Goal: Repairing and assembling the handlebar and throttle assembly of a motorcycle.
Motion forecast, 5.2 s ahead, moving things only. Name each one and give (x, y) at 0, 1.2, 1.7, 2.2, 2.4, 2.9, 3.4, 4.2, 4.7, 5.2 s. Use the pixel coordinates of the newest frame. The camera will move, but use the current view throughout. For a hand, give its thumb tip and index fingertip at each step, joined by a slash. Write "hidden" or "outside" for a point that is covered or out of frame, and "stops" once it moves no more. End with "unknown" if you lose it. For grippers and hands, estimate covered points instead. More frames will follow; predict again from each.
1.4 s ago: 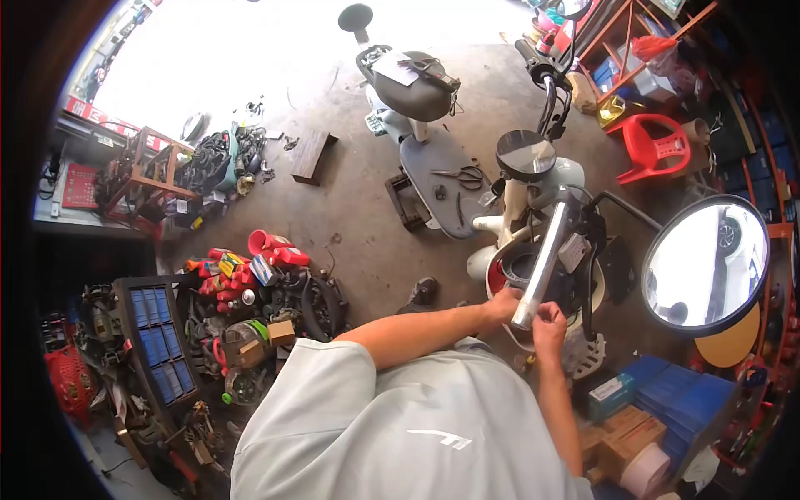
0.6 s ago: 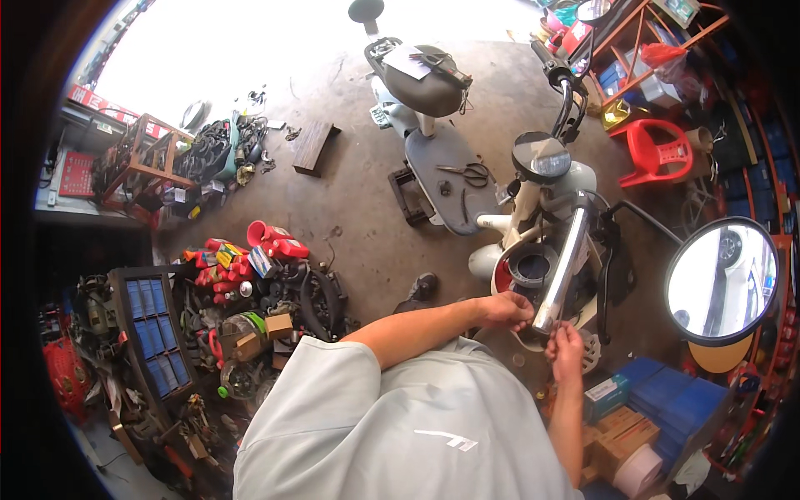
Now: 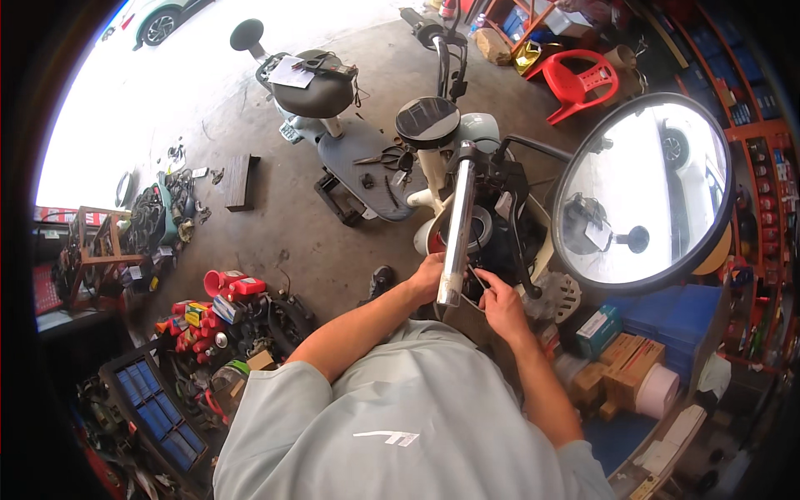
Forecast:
long screwdriver with black and yellow handle: (478, 307) (473, 281) (506, 282) (504, 287) (506, 288) (497, 288) (475, 282) (561, 344) (563, 342) (555, 327)
black throttle grip assembly: hidden hidden hidden hidden hidden (434, 313) (431, 311) (428, 311) (430, 311) (441, 276)
left hand: (463, 261)/(467, 262) (463, 259)/(463, 263) (464, 280)/(456, 276) (471, 272)/(460, 263) (471, 269)/(458, 258) (462, 265)/(457, 258) (450, 263)/(453, 248) (463, 286)/(454, 249) (457, 285)/(445, 248) (461, 285)/(446, 250)
right hand: (489, 290)/(479, 272) (479, 284)/(468, 261) (510, 291)/(501, 267) (511, 297)/(501, 275) (515, 297)/(505, 274) (502, 298)/(490, 276) (486, 288)/(472, 267) (472, 278)/(452, 263) (470, 286)/(452, 269) (469, 277)/(463, 270)

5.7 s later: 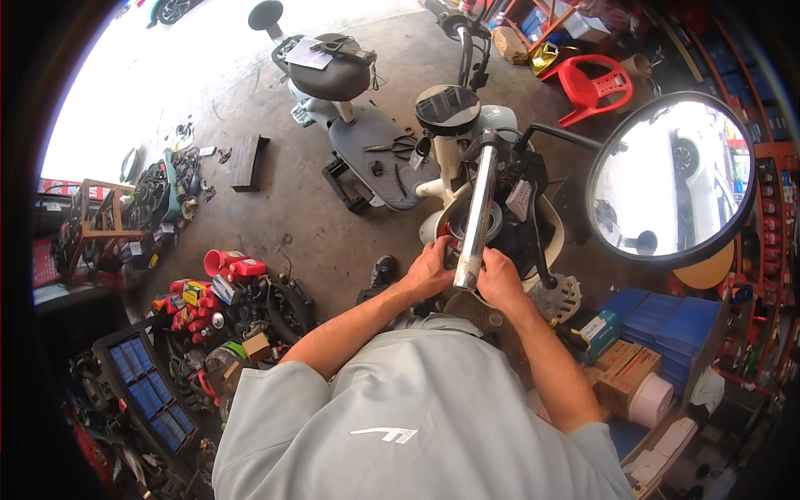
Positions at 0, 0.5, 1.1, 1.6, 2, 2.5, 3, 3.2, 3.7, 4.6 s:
black throttle grip assembly: (449, 265) (450, 265) (452, 260) (456, 261) (457, 260) (461, 265) stops
left hand: (463, 271)/(452, 243) (464, 271)/(453, 244) (457, 260)/(453, 244) (454, 257)/(452, 252) (452, 261)/(452, 255) (458, 257)/(451, 245) (461, 257)/(452, 246) (462, 257)/(452, 246) (462, 258)/(453, 247) (466, 269)/(452, 242)

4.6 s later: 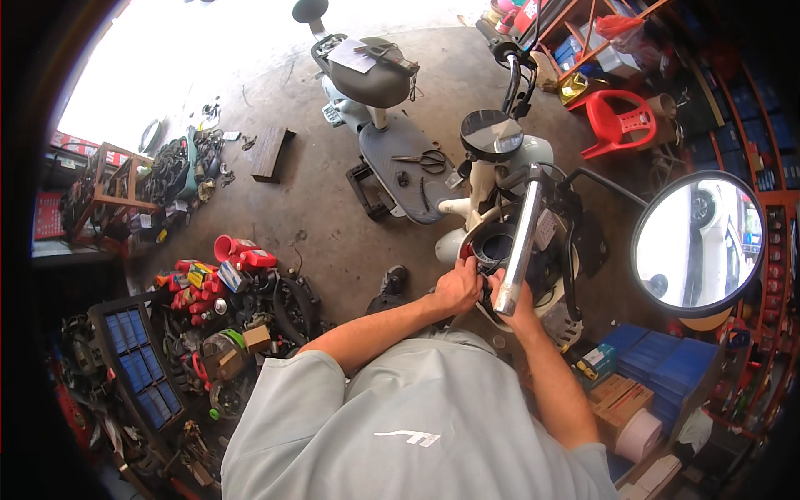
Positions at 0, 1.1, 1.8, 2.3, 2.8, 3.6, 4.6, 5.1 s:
long screwdriver with black and yellow handle: (566, 352) (572, 354) (565, 330) (546, 335) (544, 333) (542, 318) stops
black throttle grip assembly: (485, 286) (446, 313) stops
left hand: (483, 290)/(473, 262) (471, 274)/(475, 268) (469, 271)/(470, 259) (469, 270)/(462, 264) (468, 276)/(458, 267) (466, 269)/(463, 261) stops
right hand: (492, 280)/(497, 281) (559, 381)/(556, 376) (590, 376)/(598, 358) (573, 376)/(581, 358) (572, 375)/(580, 355) (589, 356)/(593, 341) (586, 357)/(585, 348) (580, 367)/(584, 346)

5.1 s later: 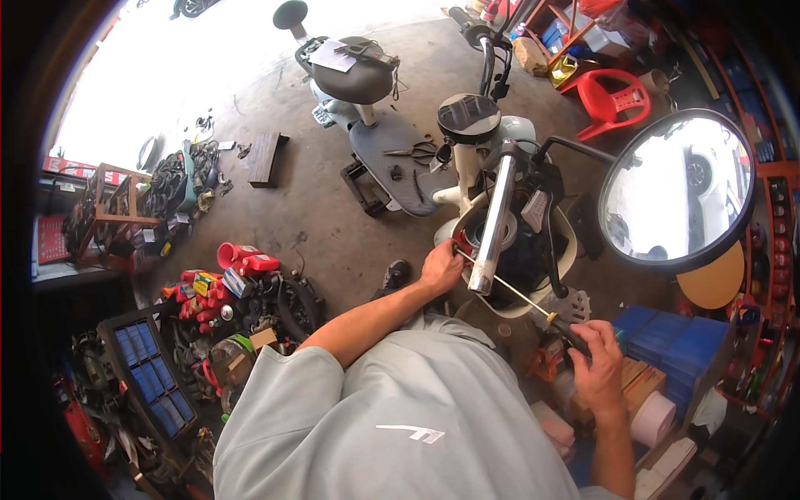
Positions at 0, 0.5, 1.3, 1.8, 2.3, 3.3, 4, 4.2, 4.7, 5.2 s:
long screwdriver with black and yellow handle: (534, 305) (534, 305) (535, 297) (538, 298) (536, 292) (558, 301) (548, 304) stops
black throttle grip assembly: (441, 302) (440, 301) (443, 298) (445, 295) (444, 296) (434, 298) (422, 297) stops
left hand: (461, 254)/(458, 248) (457, 257)/(455, 250) (461, 247)/(459, 242) (467, 256)/(459, 243) (467, 254)/(456, 242) (462, 233)/(464, 237) (462, 242)/(463, 237) (463, 243)/(464, 240) (456, 247)/(455, 243) (454, 246)/(454, 240)
right hand: (579, 349)/(582, 327) (576, 350)/(570, 327) (573, 338)/(570, 314) (576, 336)/(564, 315) (575, 329)/(566, 310) (590, 339)/(592, 320) (581, 345)/(583, 326) stops

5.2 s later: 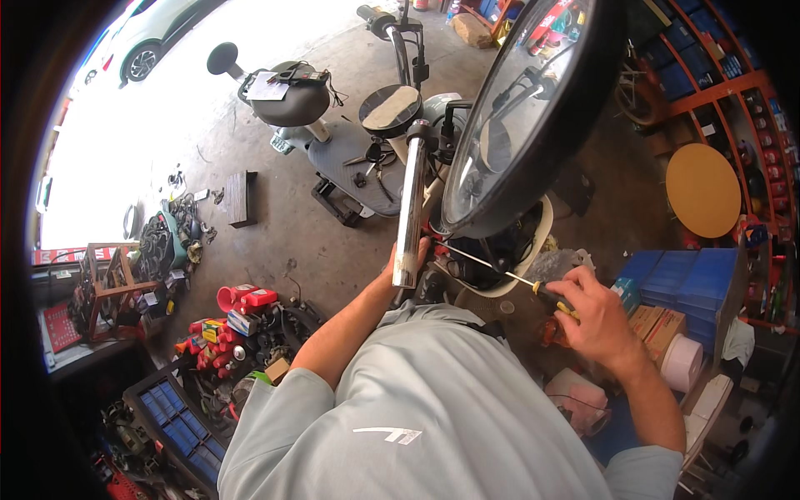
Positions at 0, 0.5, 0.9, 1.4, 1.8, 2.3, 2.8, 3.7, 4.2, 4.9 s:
right hand: (561, 312)/(556, 289) (559, 308)/(557, 285) (565, 301)/(548, 280) (558, 301)/(548, 282) (559, 299)/(551, 281) (558, 298)/(552, 280) (560, 300)/(556, 281) (554, 305)/(547, 282) stops

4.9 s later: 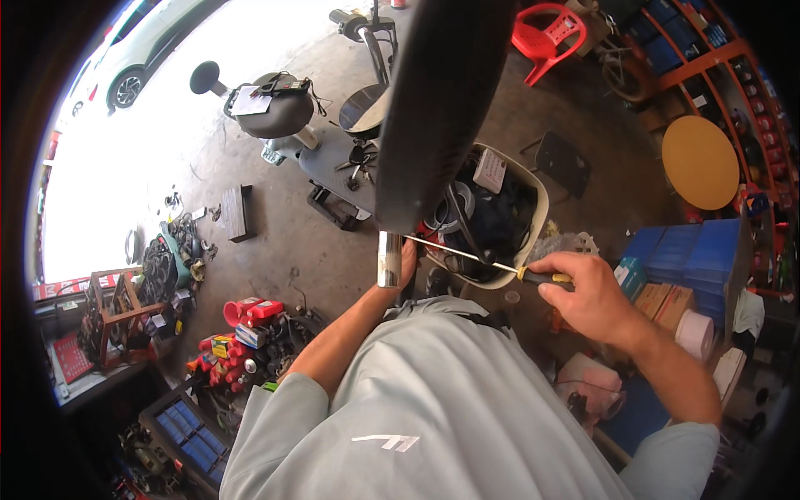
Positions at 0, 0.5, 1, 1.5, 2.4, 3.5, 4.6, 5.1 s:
long screwdriver with black and yellow handle: (498, 265) (523, 225) (495, 204) (452, 164) (442, 153) (454, 171) (419, 181) (424, 181)
black throttle grip assembly: (408, 289) (387, 298) (382, 288) (405, 287) (406, 291) (390, 316) (387, 336) (380, 334)
left hand: (416, 232)/(417, 231) (391, 252)/(396, 223) (378, 265)/(370, 228) (402, 261)/(389, 223) (404, 276)/(386, 229) (393, 306)/(361, 254) (367, 307)/(334, 264) (388, 286)/(353, 248)
right hand: (548, 290)/(539, 266) (570, 267)/(561, 252) (528, 263)/(514, 245) (411, 183)/(402, 179) (401, 181)/(397, 176) (411, 198)/(401, 196) (384, 202)/(377, 211) (385, 202)/(379, 215)

